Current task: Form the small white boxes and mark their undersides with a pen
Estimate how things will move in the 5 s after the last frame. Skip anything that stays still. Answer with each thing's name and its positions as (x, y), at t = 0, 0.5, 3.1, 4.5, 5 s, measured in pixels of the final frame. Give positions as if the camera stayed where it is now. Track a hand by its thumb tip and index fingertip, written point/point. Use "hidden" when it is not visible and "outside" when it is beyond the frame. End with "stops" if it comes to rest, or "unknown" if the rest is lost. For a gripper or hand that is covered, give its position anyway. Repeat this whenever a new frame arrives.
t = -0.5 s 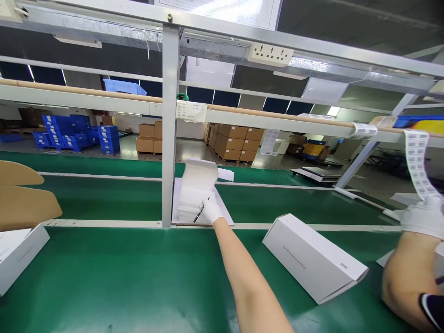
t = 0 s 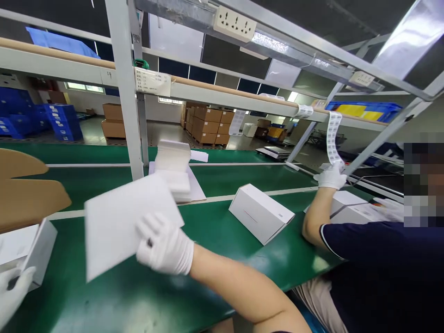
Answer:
black marker pen: (150, 242) (117, 295) (180, 284) (177, 230) (190, 275)
small white cardboard box: outside (78, 258) (109, 282) (131, 224) (116, 267)
white foam sheet: (128, 222) (103, 253) hidden hidden hidden
right hand: (143, 243)/(142, 247) (118, 272)/(115, 275) (163, 262)/(171, 266) (166, 222)/(170, 229) (180, 259)/(172, 264)

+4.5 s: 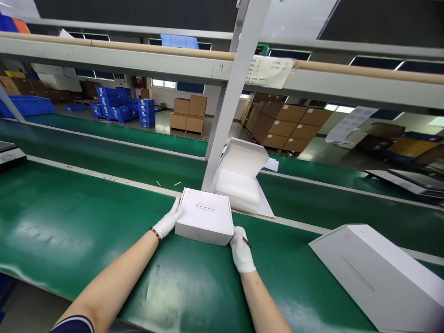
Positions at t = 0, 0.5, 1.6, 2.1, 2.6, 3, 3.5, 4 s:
black marker pen: (246, 241) (281, 315) (259, 221) outside (257, 218) (245, 197) (256, 198) (205, 279)
small white cardboard box: (204, 216) (202, 259) (212, 284) (321, 287) (388, 276) stops
small white cardboard box: hidden hidden hidden hidden (88, 182) (88, 182) (43, 202) (114, 248)
white foam sheet: hidden hidden hidden hidden (239, 185) (232, 184) (249, 183) (170, 234)
left hand: (186, 209)/(181, 196) (178, 240)/(183, 228) (174, 285)/(197, 247) unknown
right hand: (234, 228)/(234, 235) (269, 287)/(249, 283) (236, 218)/(243, 234) (261, 290)/(246, 287) (247, 206)/(246, 204) (243, 195)/(244, 192) (254, 189)/(256, 187) (204, 260)/(193, 252)

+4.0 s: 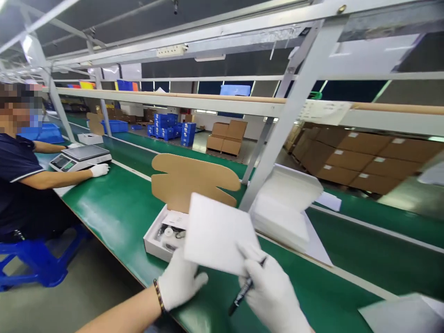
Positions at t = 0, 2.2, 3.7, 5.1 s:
black marker pen: (246, 287) hidden (278, 265) (310, 253)
small white cardboard box: (177, 231) (250, 278) (241, 229) (254, 280)
left hand: (201, 273)/(202, 256) (220, 279)/(226, 257) (221, 218)/(214, 210) (215, 258)/(233, 265)

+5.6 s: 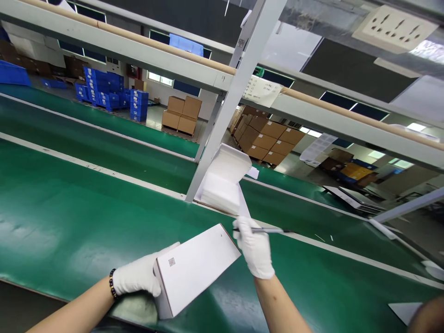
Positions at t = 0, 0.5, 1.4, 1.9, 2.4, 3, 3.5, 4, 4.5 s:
black marker pen: (262, 230) (230, 224) hidden hidden (170, 282) (175, 242) (182, 260) (191, 280) (200, 304)
small white cardboard box: (196, 269) (311, 276) stops
small white cardboard box: hidden hidden (21, 189) (24, 198) (158, 256) (173, 251) (172, 250) (171, 274) (172, 268)
white foam sheet: hidden (221, 187) hidden hidden (157, 251) (176, 237) (174, 244) hidden hidden
left hand: (161, 297)/(186, 243) (212, 260)/(214, 253) (167, 224)/(165, 212) (59, 209)/(65, 192) (137, 287)/(149, 269) (176, 236)/(178, 223) (121, 160)/(143, 167) (156, 236)/(160, 226) (153, 260)/(154, 232)
right hand: (241, 218)/(238, 227) (222, 206)/(218, 206) unknown

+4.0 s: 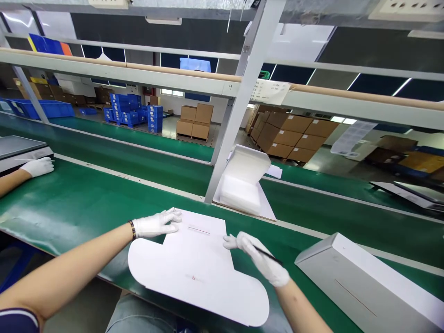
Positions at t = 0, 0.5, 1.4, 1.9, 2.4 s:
black marker pen: (216, 275) (227, 298) (221, 247) (258, 252) (294, 253)
small white cardboard box: (198, 264) (197, 261) (205, 212) (212, 226) (206, 261)
left hand: (181, 231)/(184, 224) (180, 254)/(179, 230) (182, 226)/(184, 214) (186, 227)/(185, 211) (198, 228)/(208, 250)

